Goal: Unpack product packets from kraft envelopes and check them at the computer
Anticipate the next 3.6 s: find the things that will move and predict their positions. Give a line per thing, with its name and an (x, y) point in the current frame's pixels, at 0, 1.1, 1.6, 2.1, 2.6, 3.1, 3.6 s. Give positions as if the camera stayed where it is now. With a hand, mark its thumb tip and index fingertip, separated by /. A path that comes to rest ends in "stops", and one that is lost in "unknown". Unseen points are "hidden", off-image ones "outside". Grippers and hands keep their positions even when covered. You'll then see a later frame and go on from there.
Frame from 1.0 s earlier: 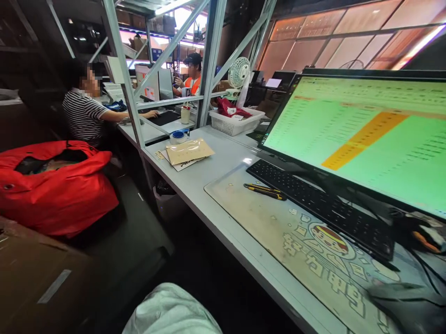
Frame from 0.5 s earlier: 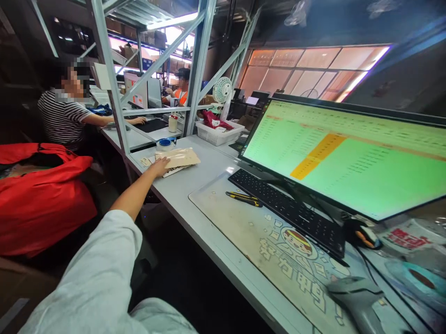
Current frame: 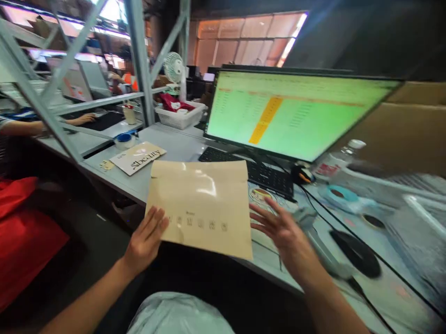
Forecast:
kraft envelope: (200, 207) outside (181, 286) (167, 284) (165, 296) (167, 298) (176, 296)
left hand: (158, 231)/(168, 222) (167, 271)/(165, 273) (161, 266)/(160, 271) (148, 269)/(146, 277) (151, 267)/(147, 272) (151, 262)/(153, 265) (151, 280)/(154, 278)
right hand: (272, 222)/(257, 199) (180, 298)/(173, 281) (164, 271)/(160, 264) (156, 268)/(152, 267) (156, 264)/(157, 268) (155, 254)/(154, 260) (170, 252)/(171, 259)

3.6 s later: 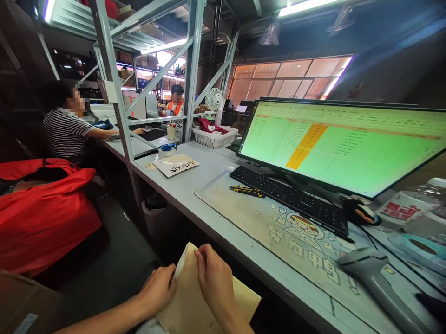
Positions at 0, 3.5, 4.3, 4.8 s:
kraft envelope: (199, 299) outside hidden hidden
kraft envelope: (176, 165) (176, 165) (177, 164) (191, 205)
left hand: (172, 278)/(175, 278) outside (173, 173)/(171, 169) (159, 175)/(158, 180)
right hand: (199, 249)/(198, 257) outside unknown

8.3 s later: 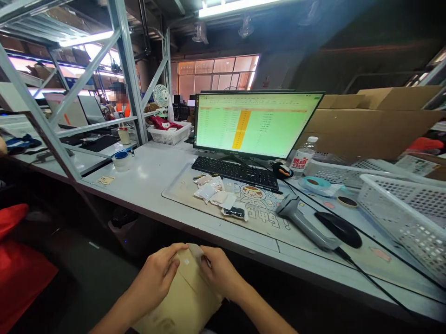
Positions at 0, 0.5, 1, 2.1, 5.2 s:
kraft envelope: (181, 297) (210, 290) (197, 279) (175, 203) (267, 285)
left hand: (180, 258)/(189, 248) (185, 270)/(204, 263) (216, 285)/(213, 266) (168, 157)/(173, 181) (225, 291)/(225, 288)
right hand: (201, 260)/(196, 265) (206, 263)/(214, 268) (206, 238)/(209, 241) (198, 192)/(195, 188) unknown

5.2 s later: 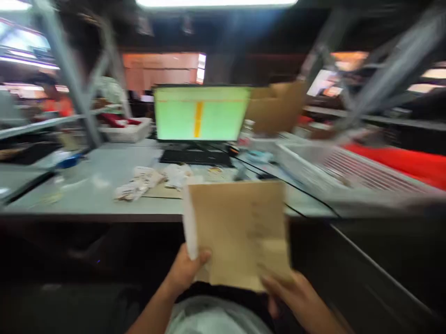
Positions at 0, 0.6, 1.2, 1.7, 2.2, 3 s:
kraft envelope: (237, 234) hidden (302, 293) hidden hidden hidden
left hand: (210, 252)/(209, 252) (193, 226)/(193, 221) (275, 255)/(269, 254) (149, 187)/(145, 180) (135, 187)/(133, 181) (125, 176)/(124, 178)

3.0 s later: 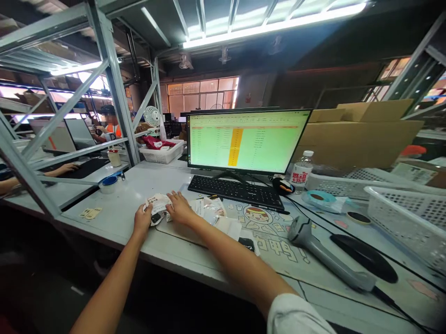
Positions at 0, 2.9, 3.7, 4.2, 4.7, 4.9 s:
black computer mouse: (364, 257) hidden hidden hidden (350, 251) (350, 251)

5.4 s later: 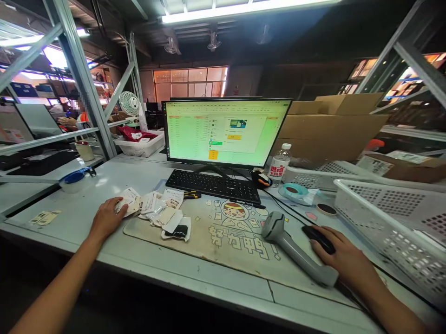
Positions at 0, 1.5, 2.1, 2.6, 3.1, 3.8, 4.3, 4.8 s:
bunch of clear and white product packets: (129, 202) (124, 207) (116, 211) stops

